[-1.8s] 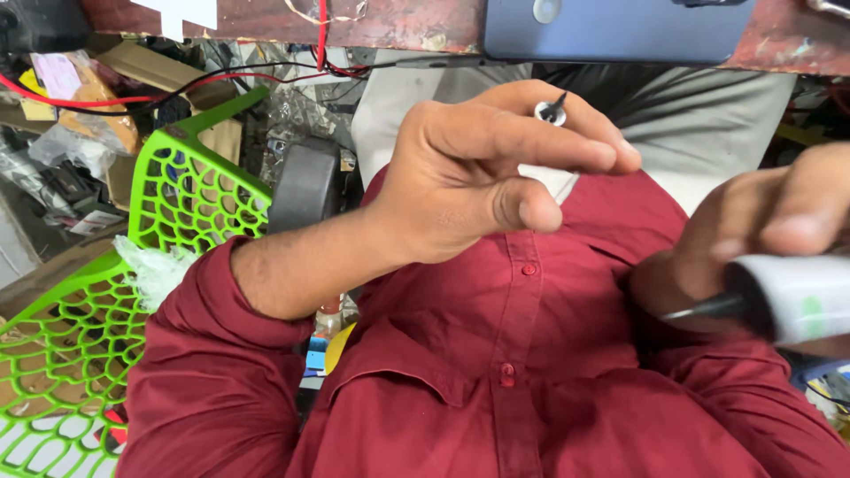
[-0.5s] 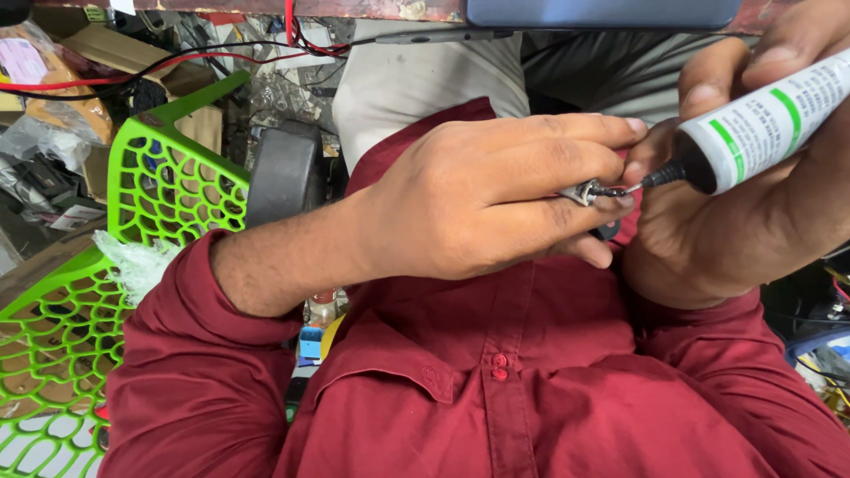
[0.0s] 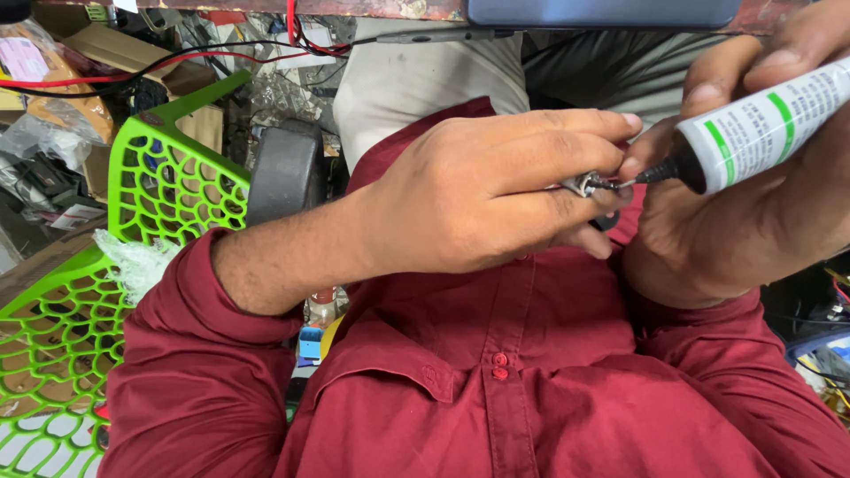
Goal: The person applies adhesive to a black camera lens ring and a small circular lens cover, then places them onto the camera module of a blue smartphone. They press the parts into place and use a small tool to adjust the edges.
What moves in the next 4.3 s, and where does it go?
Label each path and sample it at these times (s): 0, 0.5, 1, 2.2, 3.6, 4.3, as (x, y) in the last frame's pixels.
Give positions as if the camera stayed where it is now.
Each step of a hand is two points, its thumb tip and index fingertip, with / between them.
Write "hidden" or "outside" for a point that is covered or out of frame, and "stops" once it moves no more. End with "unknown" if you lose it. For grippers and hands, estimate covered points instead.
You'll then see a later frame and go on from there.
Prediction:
white and green glue tube: (760, 131) (765, 109) hidden hidden hidden hidden
small glue cap with metal pin: (587, 183) (570, 139) hidden hidden hidden hidden
black round two-hole lens cover: (604, 220) (588, 177) (553, 102) (570, 133) (562, 152) (574, 166)
left hand: (589, 234)/(598, 192) (591, 177)/(587, 146) (540, 132)/(573, 99) (573, 148)/(573, 94) (529, 155)/(515, 157) (548, 177)/(559, 143)
right hand: outside/(756, 103) (831, 128)/(759, 72) outside (673, 82)/(668, 85) (586, 148)/(587, 132) (600, 144)/(593, 154)

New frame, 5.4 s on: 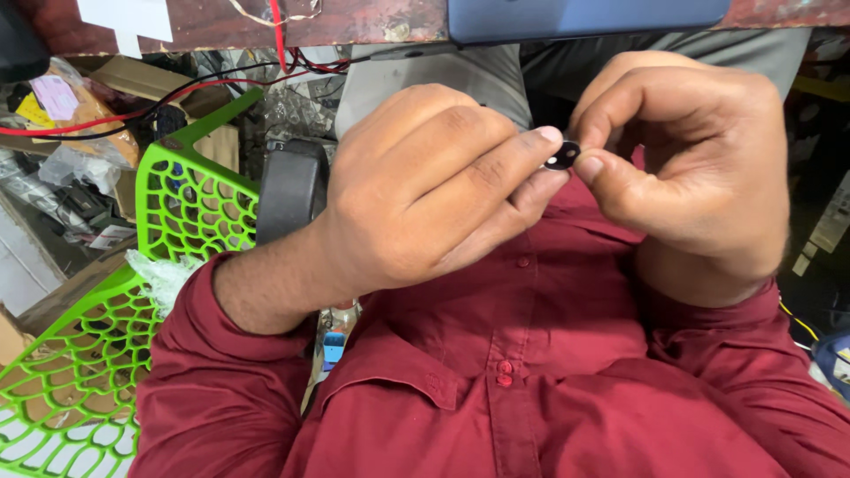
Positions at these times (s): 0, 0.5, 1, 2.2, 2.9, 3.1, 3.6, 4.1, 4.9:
black round two-hole lens cover: (563, 155) (635, 21) hidden outside outside outside outside outside outside
left hand: (529, 165)/(548, 134) (604, 61)/(589, 24) unknown
right hand: (587, 161)/(595, 153) (748, 49)/(754, 53) (730, 40)/(740, 8) (648, 54)/outside (666, 81)/(690, 34) (655, 76)/(678, 59) (651, 81)/(671, 61) (672, 88)/(691, 69) (631, 102)/(647, 88)

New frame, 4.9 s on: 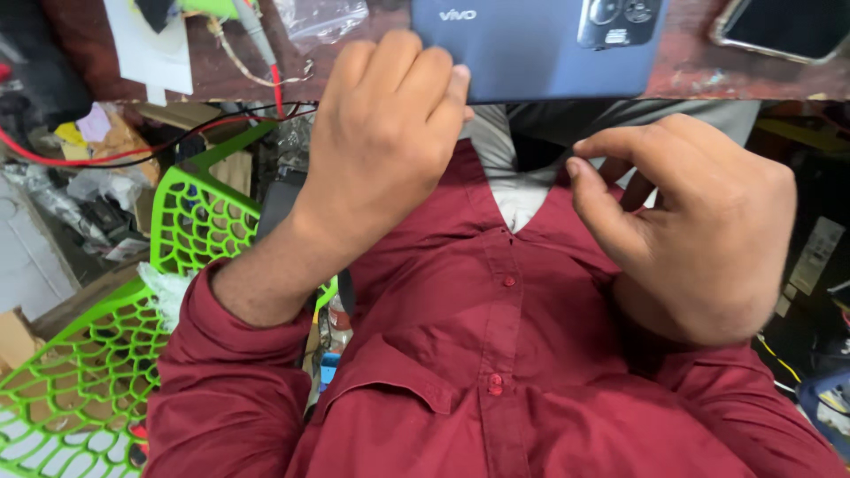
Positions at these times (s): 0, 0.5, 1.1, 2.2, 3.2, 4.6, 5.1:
black round single-hole lens ring: hidden (464, 74) (508, 122) (542, 168) (543, 164) (532, 175) (539, 159)
left hand: (459, 101)/(454, 80) (458, 113)/(451, 98) (486, 118)/(504, 117) (501, 159)/(512, 166) (503, 164)/(505, 183) (524, 189)/(516, 175) (498, 166)/(516, 147)
right hand: (574, 153)/(585, 143) (577, 145)/(591, 125) (541, 136)/(543, 100) (535, 175)/(560, 132) (560, 181)/(571, 142) (532, 199)/(552, 162) (576, 197)/(591, 177)

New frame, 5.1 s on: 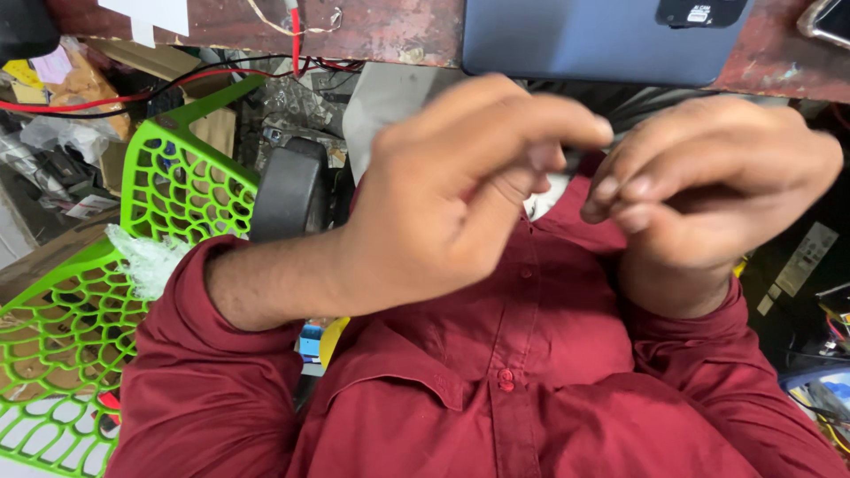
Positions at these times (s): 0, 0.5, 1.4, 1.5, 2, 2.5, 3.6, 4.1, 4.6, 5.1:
black round single-hole lens ring: (588, 147) (592, 132) hidden hidden hidden outside outside outside stops
left hand: (552, 153)/(576, 134) (564, 142)/(562, 87) (543, 142)/(531, 14) (541, 141)/(529, 17) (536, 127)/(537, 88) (547, 150)/(560, 124) (562, 152)/(571, 134) (571, 152)/(574, 136) (563, 156)/(565, 139) (556, 157)/(554, 142)
right hand: (618, 192)/(637, 171) (597, 133)/(623, 128) (545, 143)/(585, 122) (547, 144)/(587, 121) (758, 100)/(797, 51) (704, 45)/outside (699, 64)/(754, 10) (694, 96)/(756, 38) (658, 100)/(738, 15) (631, 89)/(708, 10)

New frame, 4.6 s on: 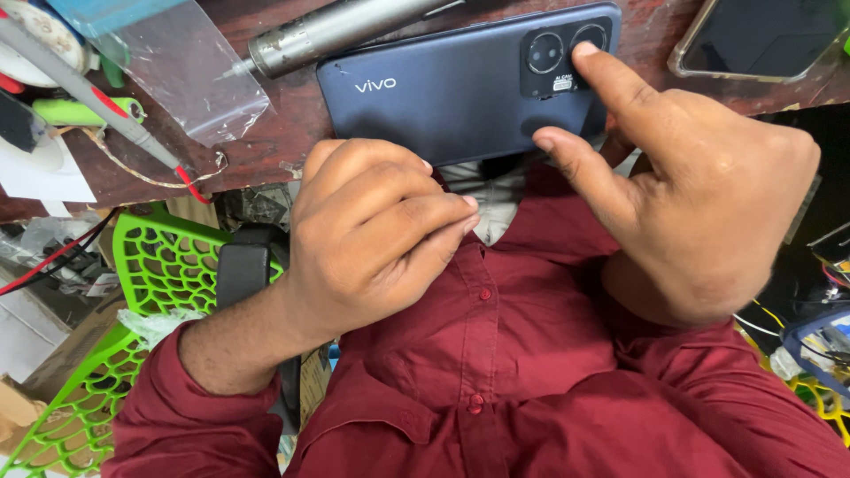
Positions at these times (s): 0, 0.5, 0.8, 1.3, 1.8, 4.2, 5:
left hand: (469, 216)/(459, 211) (466, 215)/(455, 210) (467, 215)/(457, 206) (477, 257)/(475, 233) (701, 458)/(676, 416) (498, 178)/(461, 196) (522, 61)/(514, 15)
right hand: (553, 138)/(598, 55) (522, 136)/(565, 61) (526, 144)/(562, 71) (662, 103)/(663, 78) (354, 323)/(368, 308) unknown

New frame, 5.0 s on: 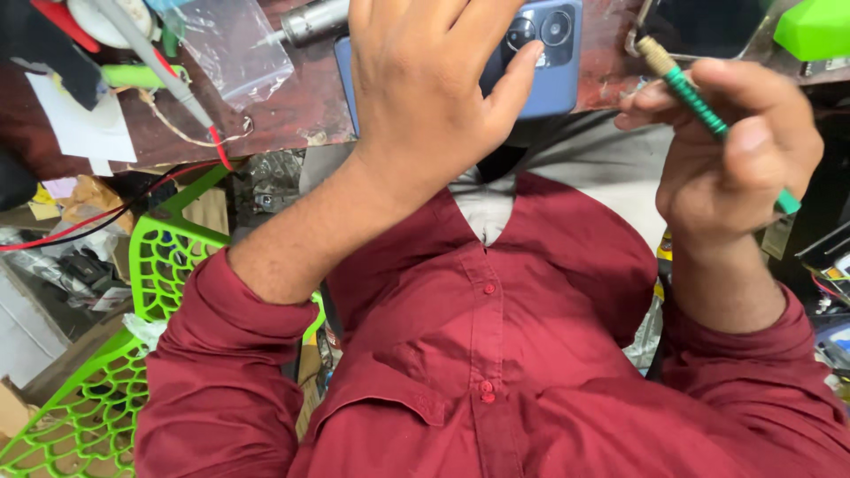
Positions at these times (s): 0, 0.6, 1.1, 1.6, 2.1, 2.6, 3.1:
green craft knife with curved blade: (711, 119) (700, 115) (690, 108) (690, 105) (690, 106) (687, 101) (683, 98)
left hand: (525, 51)/(517, 6) (522, 68)/outside (519, 70)/(523, 9) (520, 69)/(519, 21) (520, 71)/(520, 20) (522, 72)/(514, 29) (517, 73)/(507, 33)
right hand: (737, 141)/(703, 95) (670, 102)/(654, 89) (665, 92)/(652, 93) (669, 98)/(670, 94) (675, 105)/(686, 92) (676, 103)/(682, 92) (689, 95)/(694, 79)

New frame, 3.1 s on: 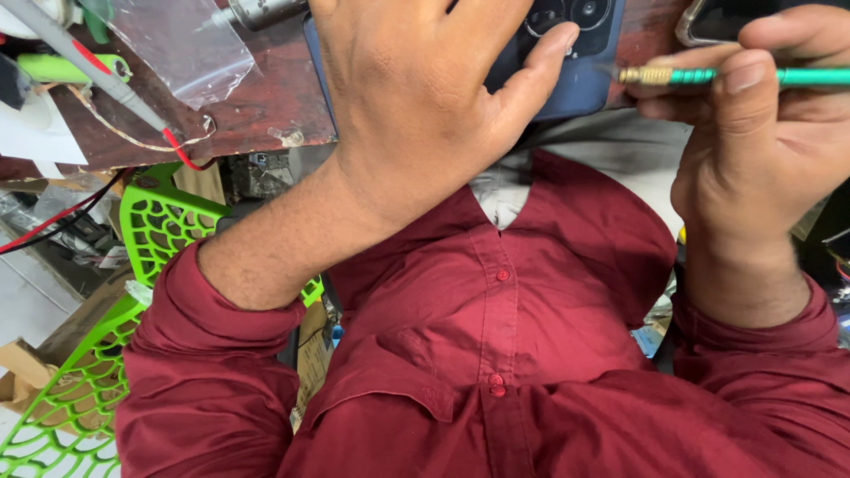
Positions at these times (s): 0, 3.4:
green craft knife with curved blade: (733, 77) (709, 155)
right hand: (742, 75)/(750, 54) (651, 131)/(693, 130)

